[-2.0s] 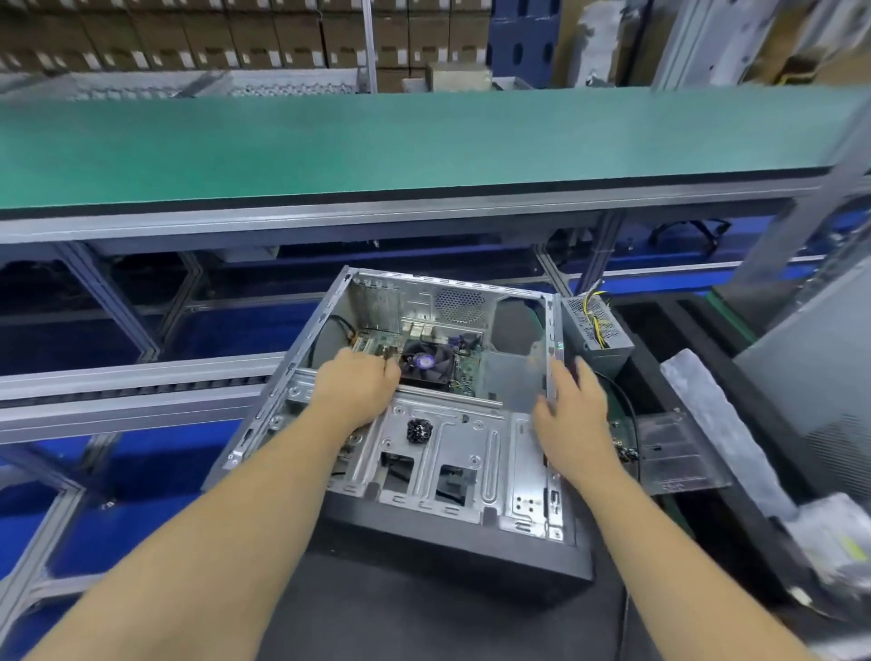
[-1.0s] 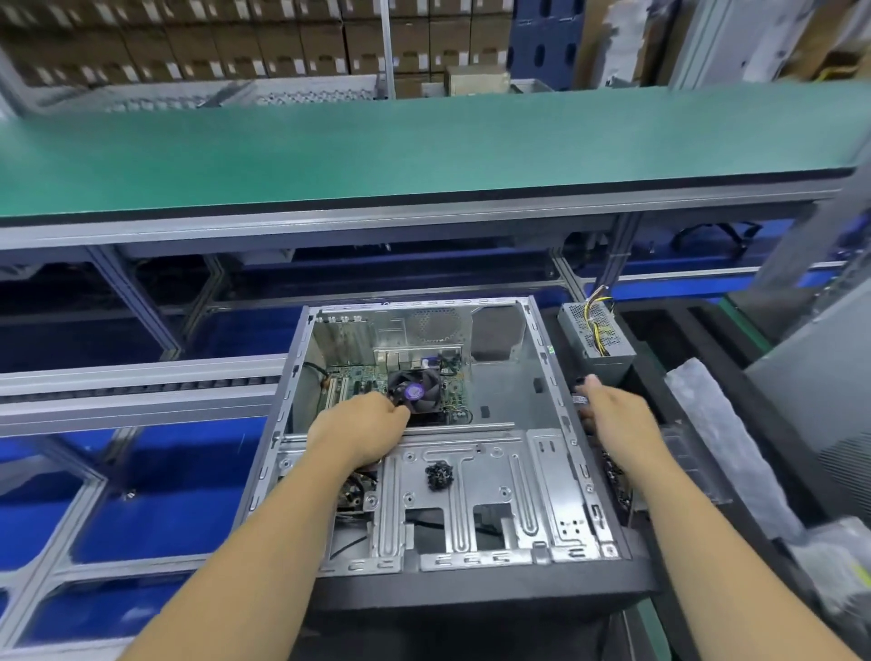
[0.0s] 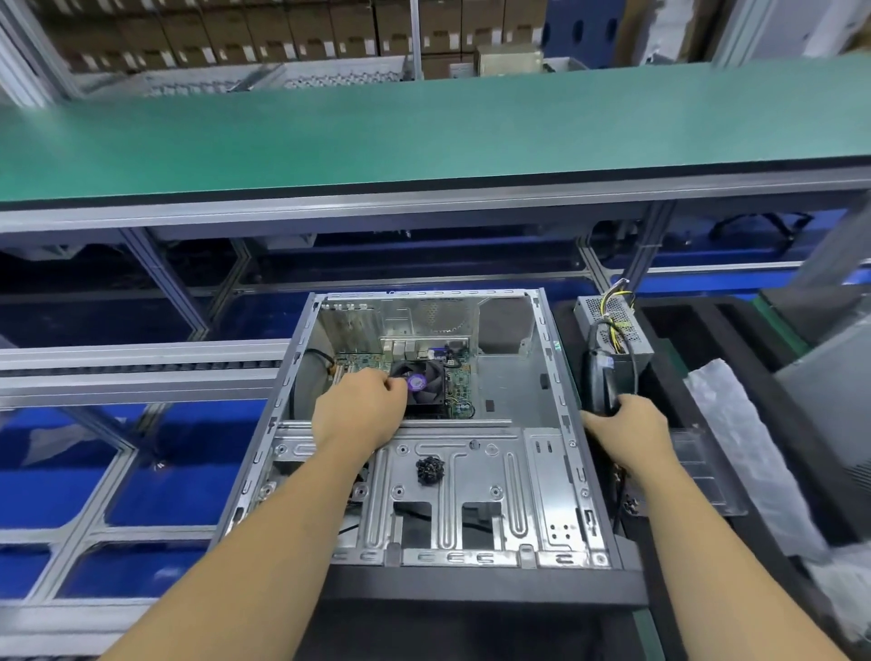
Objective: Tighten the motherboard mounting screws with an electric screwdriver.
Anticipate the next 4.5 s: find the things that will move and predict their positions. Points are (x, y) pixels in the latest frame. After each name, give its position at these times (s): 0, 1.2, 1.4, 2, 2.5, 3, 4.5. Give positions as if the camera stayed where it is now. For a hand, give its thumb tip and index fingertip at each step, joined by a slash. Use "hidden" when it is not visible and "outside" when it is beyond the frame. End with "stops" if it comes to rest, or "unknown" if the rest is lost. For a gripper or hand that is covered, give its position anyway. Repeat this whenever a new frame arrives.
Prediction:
black electric screwdriver: (604, 395) (729, 294) (660, 268) (605, 279) (642, 267) (607, 204) (566, 208)
small black screw: hidden hidden hidden hidden (455, 370) hidden (452, 351)
left hand: (388, 382)/(381, 410) (388, 386)/(382, 413) (400, 376)/(406, 395) (444, 478)/(456, 471) (455, 377)/(457, 380) (460, 350)/(460, 346) (458, 357)/(463, 344)
right hand: (577, 414)/(612, 427) (698, 255)/(729, 256) (638, 228)/(676, 231) (574, 249)/(613, 250) (615, 233)/(656, 239) (572, 183)/(605, 177) (540, 198)/(560, 185)

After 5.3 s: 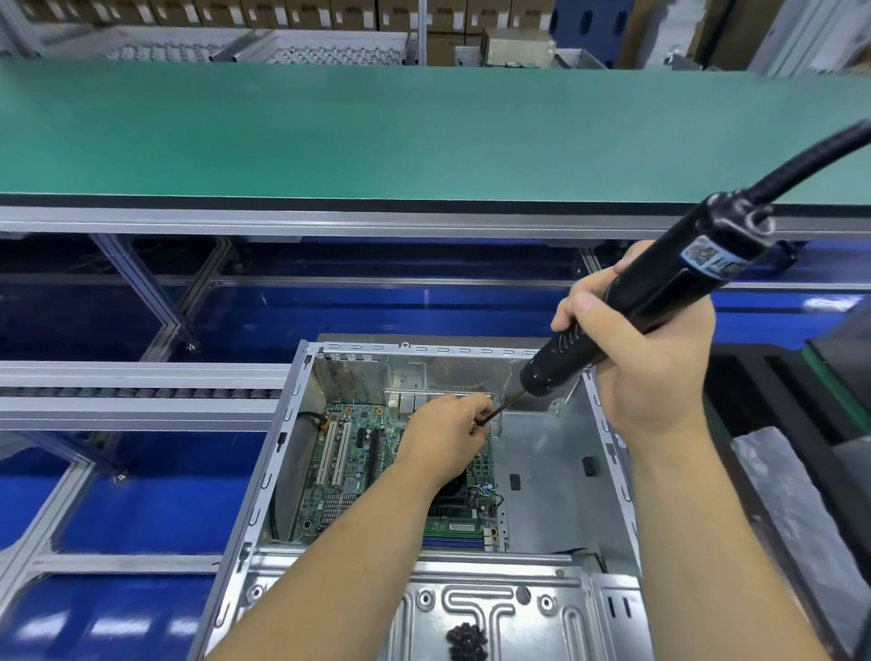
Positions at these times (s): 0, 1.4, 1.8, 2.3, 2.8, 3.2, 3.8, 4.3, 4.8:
black electric screwdriver: (640, 297) (591, 312) (588, 315) (553, 320) (531, 315) (532, 314) (567, 315) (659, 354) (712, 422)
left hand: (479, 424)/(489, 411) (473, 437)/(464, 445) (474, 434)/(464, 444) (475, 434)/(463, 443) (475, 434)/(463, 443) (475, 434)/(462, 445) (475, 438)/(464, 449) (504, 556)/(500, 556) (488, 637)/(495, 629)
right hand: (577, 291)/(593, 282) (545, 304)/(567, 288) (543, 306)/(567, 292) (501, 325)/(526, 317) (479, 332)/(506, 321) (481, 329)/(506, 316) (517, 311)/(541, 311) (592, 323)/(626, 334) (640, 384)/(678, 398)

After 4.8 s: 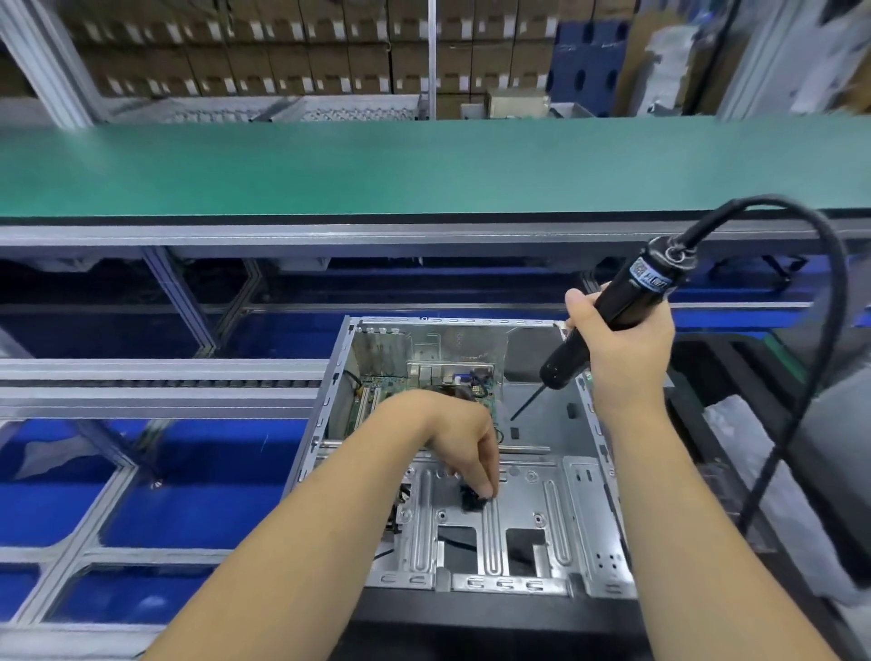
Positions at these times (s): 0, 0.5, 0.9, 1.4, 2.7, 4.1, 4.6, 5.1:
black electric screwdriver: (615, 311) (632, 320) (636, 305) (568, 244) (481, 241) (408, 274) stops
small black screw: hidden hidden (484, 396) (429, 369) (408, 362) (375, 349) stops
left hand: (489, 493)/(494, 492) (488, 496)/(492, 488) (480, 404)/(481, 400) (429, 377)/(427, 373) (410, 380)/(416, 366) (402, 415)/(395, 418) (408, 410)/(398, 414) (409, 411)/(398, 414)
right hand: (572, 291)/(597, 301) (588, 298)/(611, 303) (597, 280)/(622, 290) (543, 217)/(558, 224) (437, 234)/(454, 229) (371, 280)/(395, 277) (374, 286)/(396, 283) (371, 286)/(394, 284)

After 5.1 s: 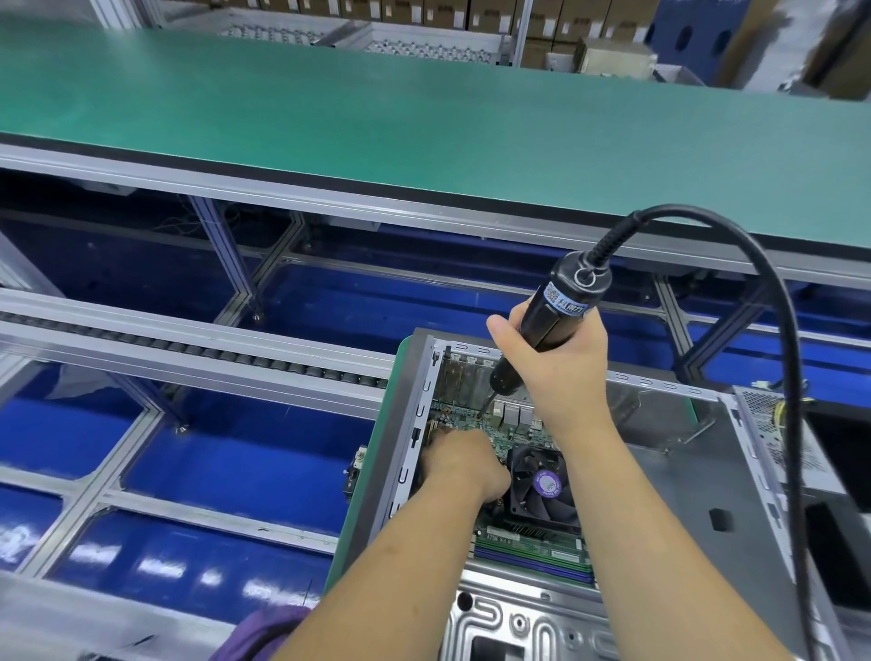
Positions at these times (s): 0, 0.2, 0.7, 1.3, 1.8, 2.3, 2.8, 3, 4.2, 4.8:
black electric screwdriver: (548, 322) (545, 321) (542, 317) (552, 314) (555, 314) (681, 307) (725, 312) (722, 314) (714, 308) (707, 306)
left hand: (491, 468)/(476, 467) (491, 468)/(475, 468) (492, 468)/(475, 467) (493, 467)/(476, 466) (489, 464)/(474, 461) (481, 425)/(476, 404) (495, 419)/(490, 418) (493, 417)/(485, 415) (487, 415)/(478, 414) (483, 414)/(479, 414)
right hand: (494, 324)/(521, 319) (493, 325)/(517, 321) (491, 317)/(519, 318) (499, 312)/(528, 315) (501, 312)/(528, 314) (619, 277)/(650, 281) (661, 275)/(694, 285) (657, 278)/(693, 282) (655, 273)/(688, 280) (650, 274)/(680, 278)

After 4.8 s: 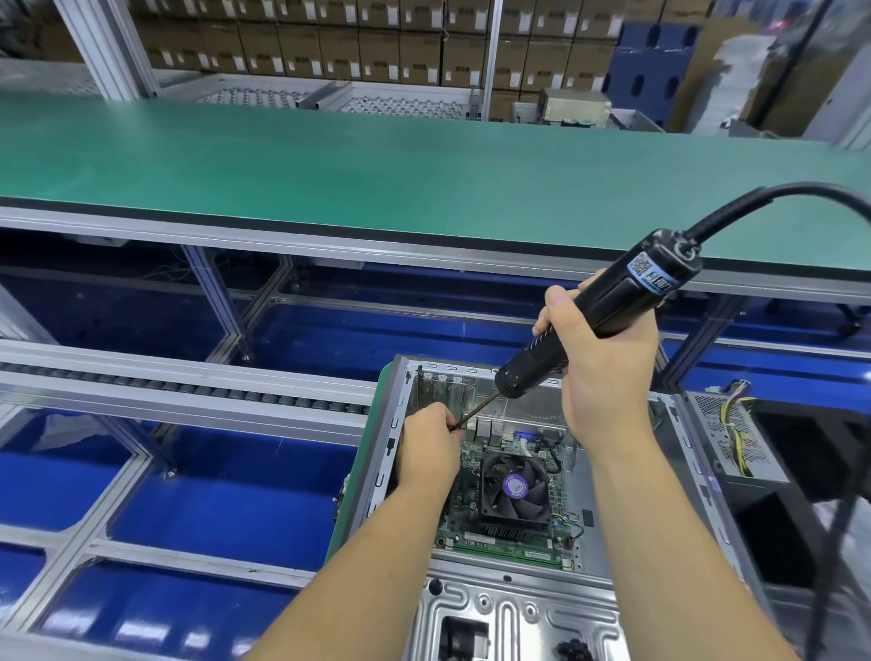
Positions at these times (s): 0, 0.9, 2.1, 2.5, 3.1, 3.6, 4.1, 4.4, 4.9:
black electric screwdriver: (596, 313) (600, 309) (592, 314) (575, 317) (552, 321) (512, 331) (507, 332) (501, 332) (497, 336)
left hand: (456, 428)/(452, 428) (453, 426)/(455, 427) (447, 431)/(453, 413) (444, 437)/(459, 420) (449, 444)/(439, 424) (449, 473)/(444, 472) (458, 475)/(454, 475) stops
right hand: (553, 291)/(576, 293) (551, 289)/(574, 290) (547, 294)/(569, 294) (522, 303)/(546, 302) (499, 315)/(518, 319) (465, 336)/(490, 336) (464, 334)/(487, 334) (457, 335)/(481, 334) (452, 339)/(475, 340)

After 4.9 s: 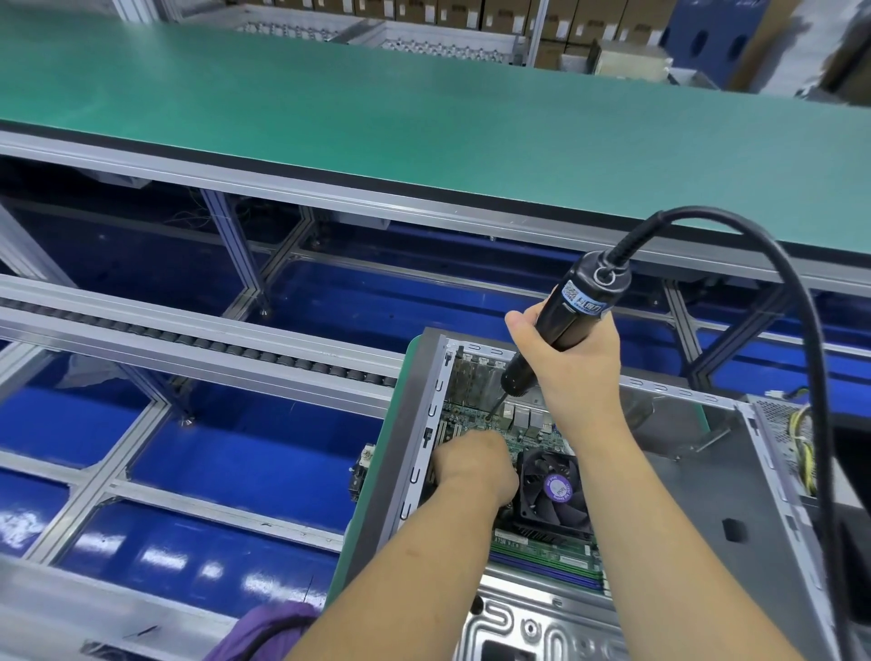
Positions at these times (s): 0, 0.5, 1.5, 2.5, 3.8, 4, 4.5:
black electric screwdriver: (563, 322) (614, 316) outside outside (762, 342) (761, 341) (753, 341)
small black screw: hidden hidden hidden (581, 466) (486, 418) stops
left hand: (494, 467)/(489, 469) (515, 458)/(511, 464) outside (572, 469)/(577, 470) (473, 434)/(483, 420) stops
right hand: (511, 321)/(533, 324) (557, 311)/(580, 313) outside outside (722, 294)/(747, 307) (715, 293)/(748, 312) (712, 297)/(737, 307)

